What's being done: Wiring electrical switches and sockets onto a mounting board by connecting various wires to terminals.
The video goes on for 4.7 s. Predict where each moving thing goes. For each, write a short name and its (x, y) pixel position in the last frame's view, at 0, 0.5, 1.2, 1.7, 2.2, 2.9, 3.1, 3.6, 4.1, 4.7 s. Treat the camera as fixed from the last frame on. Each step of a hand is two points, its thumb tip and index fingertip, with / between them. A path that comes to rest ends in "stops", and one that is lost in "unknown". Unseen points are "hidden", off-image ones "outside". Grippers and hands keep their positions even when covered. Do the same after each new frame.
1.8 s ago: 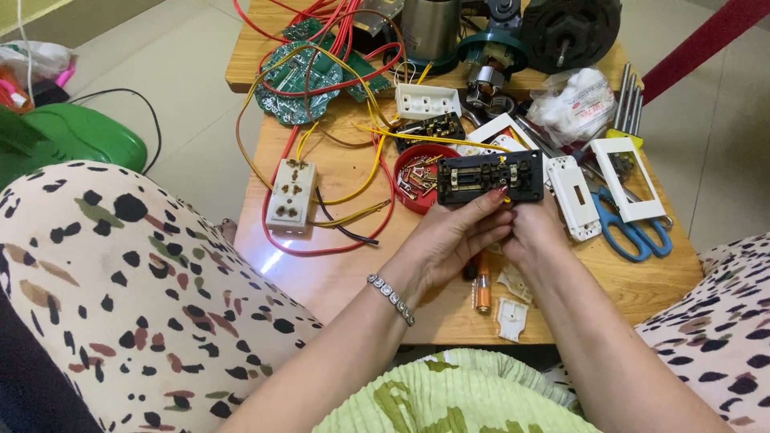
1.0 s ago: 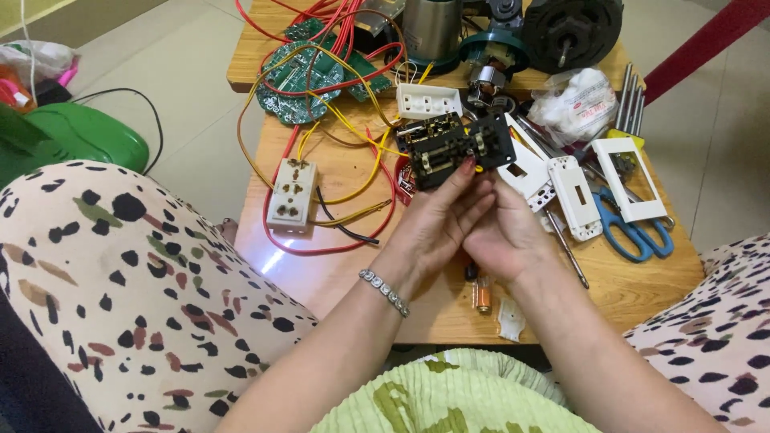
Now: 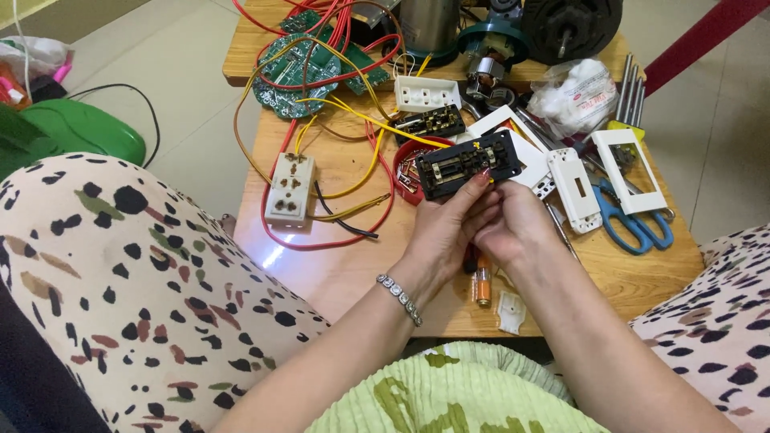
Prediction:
black switch-socket module: (468, 165) (477, 167) (471, 171) (474, 172) (483, 167) (456, 161) (455, 150) (443, 147) (445, 147) (446, 152)
yellow wire: (392, 129) (394, 132) (394, 129) (396, 127) (398, 126) (389, 123) (381, 121) (367, 120) (368, 118) (383, 123)
left hand: (487, 182)/(479, 185) (502, 183)/(487, 182) (505, 190)/(487, 188) (509, 184)/(490, 186) (508, 182)/(492, 181) (478, 173)/(461, 175) (461, 162)/(457, 169) (450, 161)/(447, 168) (450, 159)/(449, 165) (433, 142)/(434, 154)
right hand: (490, 191)/(498, 186) (493, 190)/(496, 188) (488, 182)/(483, 184) (495, 181)/(489, 183) (501, 183)/(495, 184) (500, 159)/(498, 152) (502, 159)/(494, 151) (489, 164)/(480, 160) (489, 166)/(481, 161) (465, 164)/(484, 128)

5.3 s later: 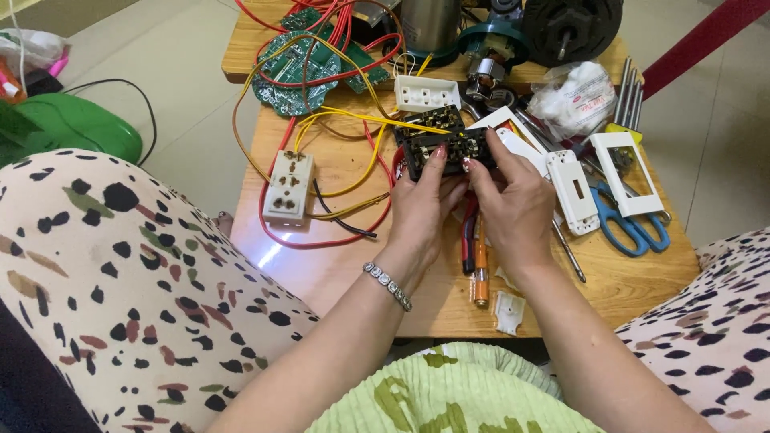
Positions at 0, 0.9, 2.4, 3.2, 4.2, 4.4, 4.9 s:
black switch-socket module: (449, 153) (447, 152) (448, 149) (450, 149) (441, 145) (428, 143) (389, 150)
yellow wire: (385, 120) (385, 121) (381, 119) (380, 121) (371, 118) (368, 117) (390, 123)
left hand: (443, 145)/(446, 156) (442, 145)/(444, 156) (441, 143)/(443, 157) (451, 144)/(446, 153) (434, 136)/(438, 150) (430, 127)/(430, 144) (408, 143)/(390, 150)
right hand: (474, 164)/(490, 131) (473, 164)/(487, 127) (473, 157)/(493, 131) (475, 155)/(493, 128) (495, 147)/(488, 134) (473, 156)/(471, 137) (498, 180)/(495, 172)

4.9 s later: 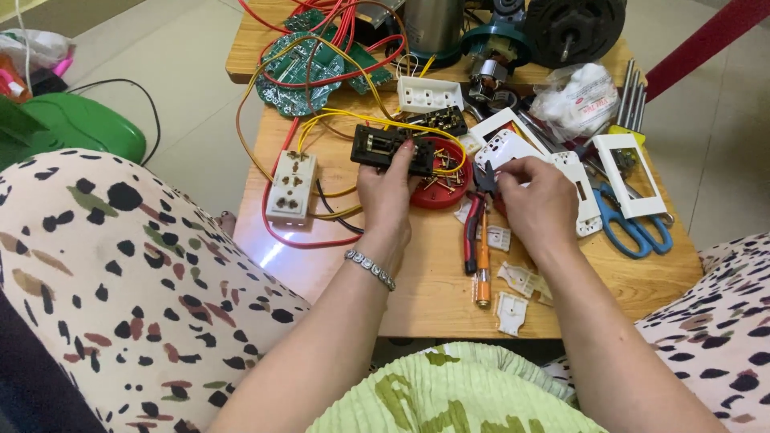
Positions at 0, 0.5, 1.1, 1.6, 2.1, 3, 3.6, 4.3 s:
black switch-socket module: (392, 150) (395, 144) (403, 143) (416, 140) (421, 142) (431, 140) stops
orange tester screwdriver: (484, 257) (485, 257) (509, 230) (472, 183) (471, 186) (474, 195) stops
yellow wire: (393, 124) (404, 124) (413, 126) (381, 121) (384, 122) (392, 123) stops
left hand: (411, 144)/(393, 151) (417, 140)/(394, 148) (400, 136)/(398, 145) (422, 145)/(418, 140) (425, 148)/(421, 143) (434, 153)/(429, 143) stops
right hand: (501, 183)/(498, 174) (486, 235)/(496, 235) (502, 195)/(510, 193) (474, 190)/(461, 179) (473, 194)/(463, 184) (472, 206)/(468, 189) (481, 200)/(469, 197) (472, 207)/(464, 201)

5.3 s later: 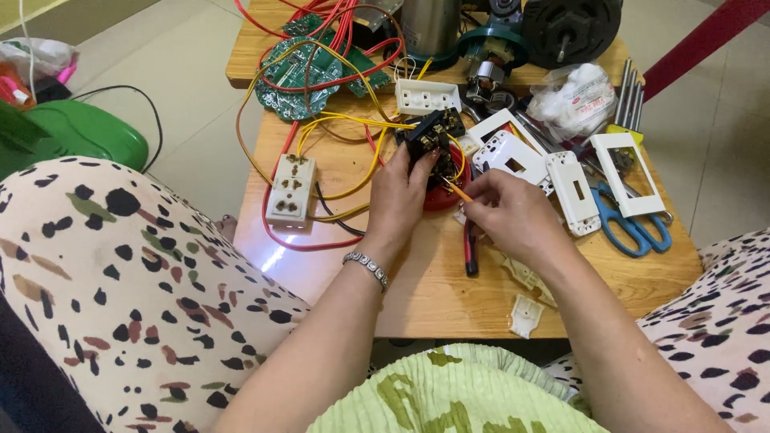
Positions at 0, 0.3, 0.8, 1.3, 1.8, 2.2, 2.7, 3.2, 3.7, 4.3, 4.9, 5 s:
left hand: (434, 155)/(429, 144) (432, 156)/(429, 148) (431, 154)/(427, 145) (426, 152)/(419, 140) stops
right hand: (470, 213)/(471, 200) (472, 205)/(466, 199) (477, 208)/(466, 193) (478, 197)/(472, 193) (474, 201)/(472, 192) (477, 198)/(468, 199) (475, 202)/(462, 203) (476, 199)/(468, 197) (469, 201)/(460, 192) (465, 210)/(458, 195) (462, 205)/(456, 199) (469, 202)/(457, 193)

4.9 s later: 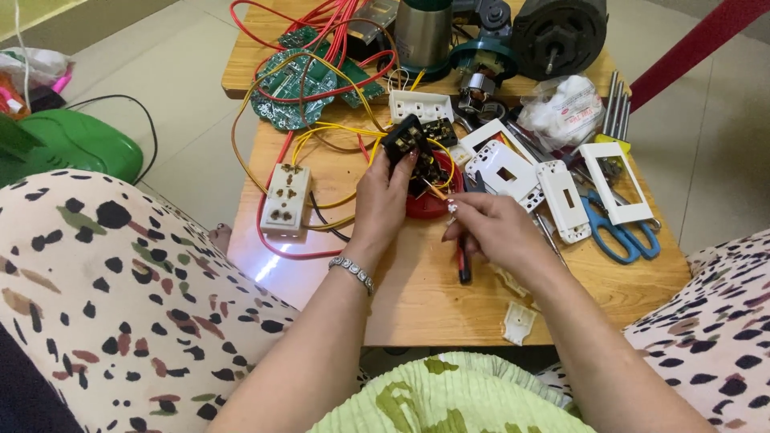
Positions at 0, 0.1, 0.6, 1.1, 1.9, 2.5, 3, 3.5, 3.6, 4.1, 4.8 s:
orange tester screwdriver: (449, 201) (450, 200) (448, 205) (448, 196) (448, 202) (448, 208) (454, 215) (455, 214) (456, 215) (455, 212) (480, 186)
left hand: (414, 158)/(410, 150) (413, 157)/(410, 147) (414, 158)/(412, 147) (409, 154)/(409, 147) (413, 156)/(411, 147) (416, 161)/(413, 152) (420, 159)/(416, 148) (420, 159)/(417, 150) (421, 160)/(418, 151) (410, 152)/(408, 150) (406, 143)/(404, 152)
right hand: (454, 210)/(449, 204) (461, 207)/(449, 198) (455, 204)/(444, 202) (455, 209)/(443, 190) (455, 215)/(442, 196) (452, 211)/(442, 204) (454, 209)/(438, 213) (456, 212)/(441, 211) (456, 209)/(448, 213) (450, 197)/(457, 211) (496, 170)/(497, 154)

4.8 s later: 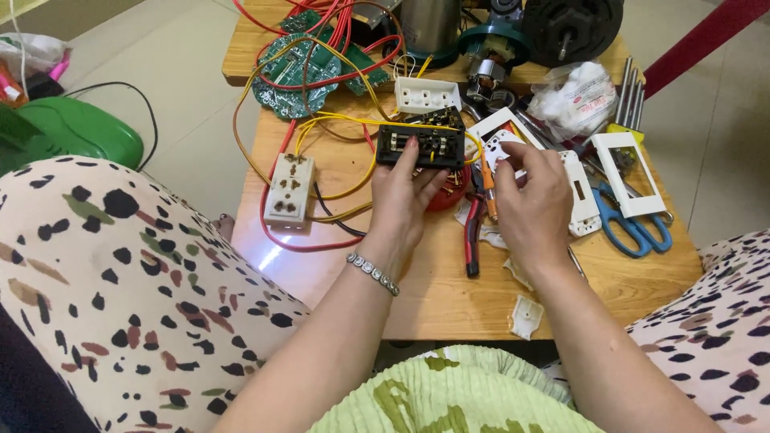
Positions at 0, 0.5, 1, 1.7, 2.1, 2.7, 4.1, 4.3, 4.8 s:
black switch-socket module: (421, 147) (461, 155) (486, 193) (441, 161) (447, 155) (463, 162) (480, 182) (478, 180) (456, 171)
yellow wire: (385, 123) (400, 128) (408, 132) (396, 131) (397, 130) (406, 131) (417, 130) (418, 128) (409, 130)
left hand: (413, 137)/(410, 147) (458, 153)/(450, 159) (470, 160)/(472, 177) (419, 141)/(432, 150) (425, 143)/(435, 148) (445, 138)/(455, 148) (461, 152)/(472, 170) (461, 151)/(471, 167) (442, 138)/(444, 151)
right hand: (504, 165)/(504, 148) (510, 154)/(506, 163) (524, 147)/(520, 163) (496, 159)/(487, 163) (452, 186)/(471, 155) (501, 149)/(477, 161) (487, 173)/(483, 169) (489, 170)/(484, 168) (493, 155)/(469, 169)

